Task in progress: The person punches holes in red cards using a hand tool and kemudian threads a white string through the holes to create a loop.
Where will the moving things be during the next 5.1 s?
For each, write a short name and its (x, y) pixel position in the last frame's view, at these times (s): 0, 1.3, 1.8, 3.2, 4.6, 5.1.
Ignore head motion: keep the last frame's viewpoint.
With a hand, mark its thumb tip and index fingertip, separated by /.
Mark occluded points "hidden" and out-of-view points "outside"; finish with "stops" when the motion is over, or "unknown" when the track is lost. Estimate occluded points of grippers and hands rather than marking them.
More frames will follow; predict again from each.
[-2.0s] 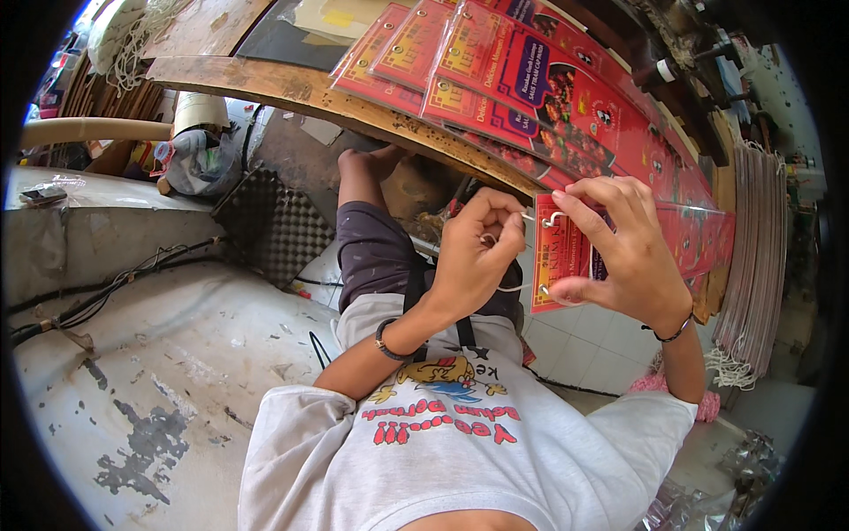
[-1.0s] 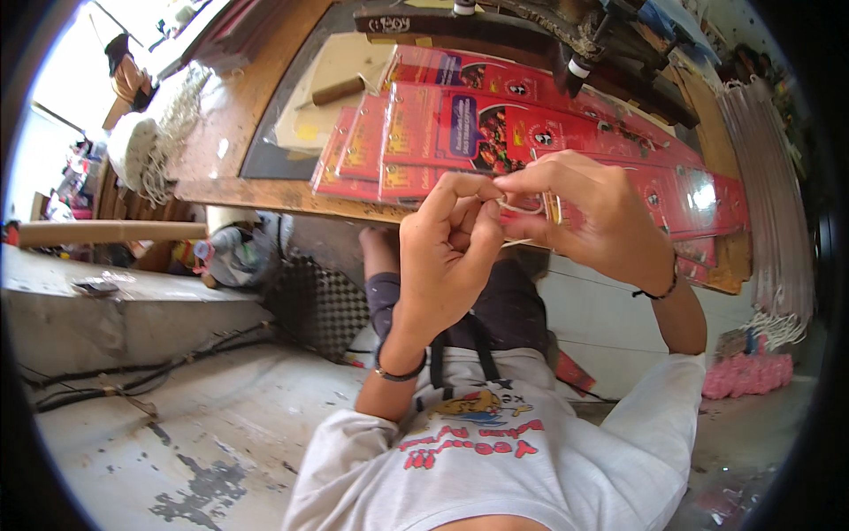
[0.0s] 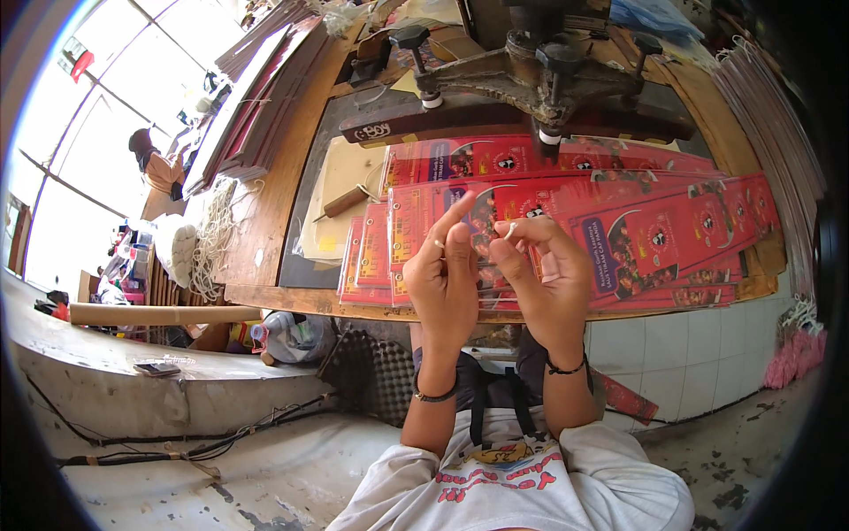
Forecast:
white string: (507, 235) (455, 255) (459, 255) (483, 227) (588, 228) (593, 224)
left hand: (465, 225)/(462, 198) (385, 281)/(426, 190) (421, 291)/(457, 194) (475, 237)/(470, 221) (577, 236)/(575, 227) (584, 227)/(583, 220)
right hand: (493, 246)/(498, 227) (471, 263)/(468, 239) (470, 266)/(468, 245) (494, 242)/(486, 214) (616, 208)/(614, 202) (613, 206)/(612, 200)

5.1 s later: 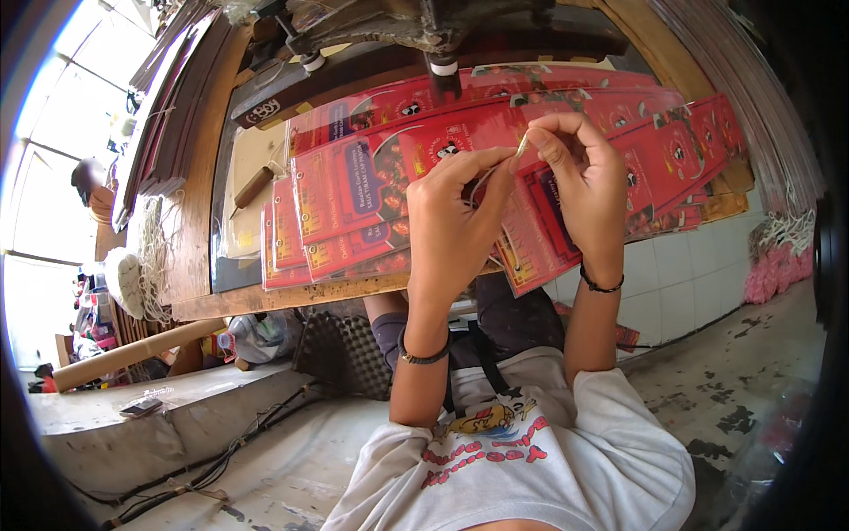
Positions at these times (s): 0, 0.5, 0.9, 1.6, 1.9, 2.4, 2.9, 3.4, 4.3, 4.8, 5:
white string: (516, 157) (508, 170) (484, 162) (512, 173) (495, 194) (489, 206) (479, 202) (488, 199) (480, 195) (483, 207) (485, 200)
left hand: (506, 163)/(505, 155) (507, 178)/(508, 170) (490, 170)/(486, 159) (504, 182)/(501, 170) (497, 182)/(491, 163) (486, 173)/(482, 169) (471, 157)/(476, 156) (480, 167)/(483, 157) (472, 156)/(477, 154) (480, 167)/(479, 157) (480, 168)/(477, 155)
right hand: (535, 132)/(535, 127) (546, 123)/(541, 116) (508, 149)/(508, 143) (543, 114)/(535, 106) (508, 149)/(502, 144) (505, 164)/(505, 162) (489, 176)/(491, 160) (512, 168)/(500, 145) (499, 163)/(496, 147) (500, 165)/(493, 146) (504, 160)/(502, 143)

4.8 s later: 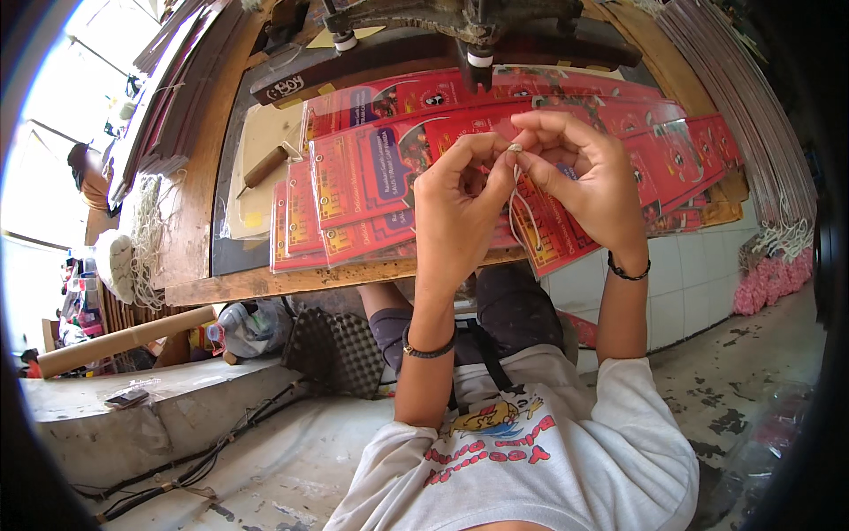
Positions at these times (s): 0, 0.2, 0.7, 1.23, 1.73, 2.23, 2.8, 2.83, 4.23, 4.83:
long red printed card: (650, 175) (650, 175) (650, 175) (650, 175) (650, 175) (650, 175) (637, 188) (636, 187) (474, 97) (473, 95)
white string: (515, 192) (516, 187) (525, 186) (531, 201) (528, 203) (517, 185) (306, 159) stops
long red printed card: (438, 137) (438, 137) (438, 137) (438, 137) (438, 137) (438, 137) (438, 137) (438, 137) (438, 137) (436, 193)
left hand: (506, 157)/(505, 148) (506, 158)/(503, 146) (516, 168)/(512, 158) (521, 180)/(522, 155) (515, 167)/(516, 163) (476, 151)/(475, 149) (528, 255)/(509, 186) (534, 273)/(530, 201) (430, 268)/(420, 209) (391, 281)/(373, 227)
right hand: (527, 156)/(521, 138) (530, 153)/(529, 136) (539, 155)/(542, 142) (545, 177)/(550, 163) (537, 185)/(541, 172) (514, 199)/(525, 189) (664, 185)/(671, 152) (663, 194)/(671, 157) (629, 126)/(616, 96) (609, 138)/(597, 106)

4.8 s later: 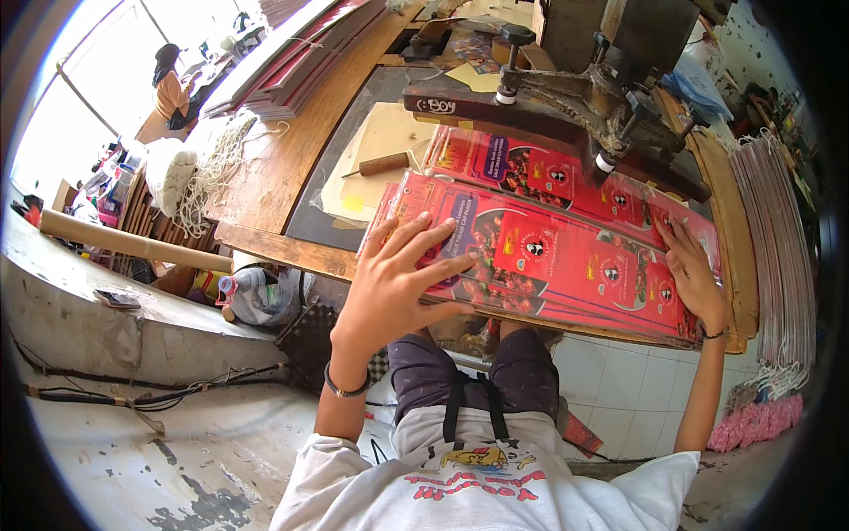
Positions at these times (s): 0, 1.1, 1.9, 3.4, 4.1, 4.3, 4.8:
wooden-handled awl: (382, 165) (382, 165) (331, 160) (464, 216) (455, 240) (456, 274) (488, 302)
long red printed card: (544, 252) (544, 260) (505, 269) (484, 285) (495, 284) (490, 295) (486, 308)
left hand: (464, 309)/(472, 258) (367, 232)/(362, 186) (324, 176)/(313, 160) (422, 298)/(391, 271) (443, 351)/(434, 345) (459, 351)/(463, 337) (477, 377)/(483, 376)
right hand: (664, 255)/(662, 225) (663, 244)/(661, 218) (477, 297)/(457, 278) (440, 250)/(437, 259) (429, 284)/(428, 284) (426, 311)/(429, 306) (442, 334)/(459, 322)

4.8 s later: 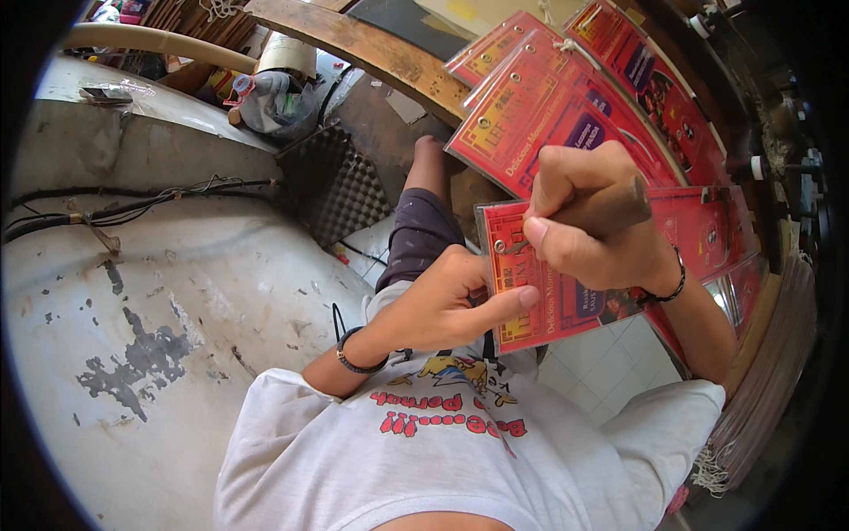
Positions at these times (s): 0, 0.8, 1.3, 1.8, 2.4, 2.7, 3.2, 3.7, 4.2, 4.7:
wooden-handled awl: (590, 214) (613, 213) (559, 281) (607, 220) (512, 281) (626, 188) (604, 192) (594, 204) (588, 206) (566, 230)
long red printed card: (657, 239) (674, 234) (666, 227) (672, 233) (674, 239) (675, 253) (676, 251) (673, 244) (671, 233) (666, 234)
left hand: (528, 296)/(528, 296) (536, 296)/(528, 315) (539, 308)/(539, 315) (552, 301)/(537, 314) (545, 310)/(552, 299) (558, 308)/(546, 310) (509, 272)/(525, 245) (517, 257)/(532, 251) (523, 270)/(544, 262) (541, 314)/(546, 318)
right hand: (531, 225)/(558, 221) (537, 219)/(564, 218) (516, 245)/(542, 242) (543, 229)/(572, 226) (501, 261)/(534, 248) (544, 215)/(575, 212) (533, 212)/(564, 214) (534, 233)/(569, 228) (535, 240)/(569, 234) (531, 248)/(557, 247)

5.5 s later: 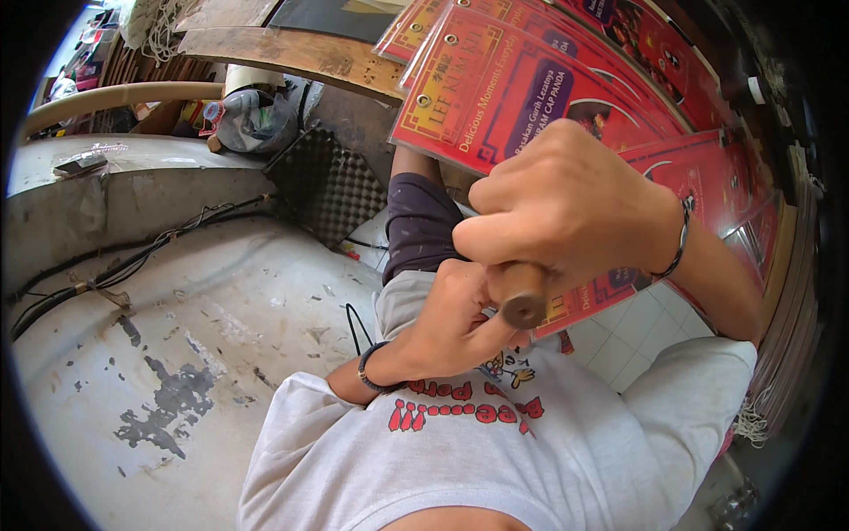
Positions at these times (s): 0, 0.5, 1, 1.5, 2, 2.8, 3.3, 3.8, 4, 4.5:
wooden-handled awl: (521, 295) (581, 176) (569, 211) (609, 83) (596, 73) (591, 114) (647, 130) (548, 155) (542, 170) (541, 193)
long red printed card: (670, 186) (669, 186) (662, 185) (662, 227) (662, 227) (662, 227) (683, 219) (656, 213) (645, 201) (651, 194)
left hand: (521, 284)/(537, 280) (536, 289)/(535, 249) (508, 277)/(520, 232) (522, 318)/(450, 306) (549, 372)/(505, 348) (500, 312)/(463, 300) (534, 261)/(545, 270) (480, 276)/(499, 265) (482, 279)/(495, 270) (478, 279)/(488, 274)
right hand: (502, 245)/(527, 234) (514, 218)/(550, 204) (513, 230)/(547, 217) (576, 49)/(574, 97) (564, 30)/(562, 81) (517, 160)/(549, 162) (524, 144)/(555, 155) (478, 169)/(509, 181) (469, 188)/(488, 178) (468, 204)/(486, 185)

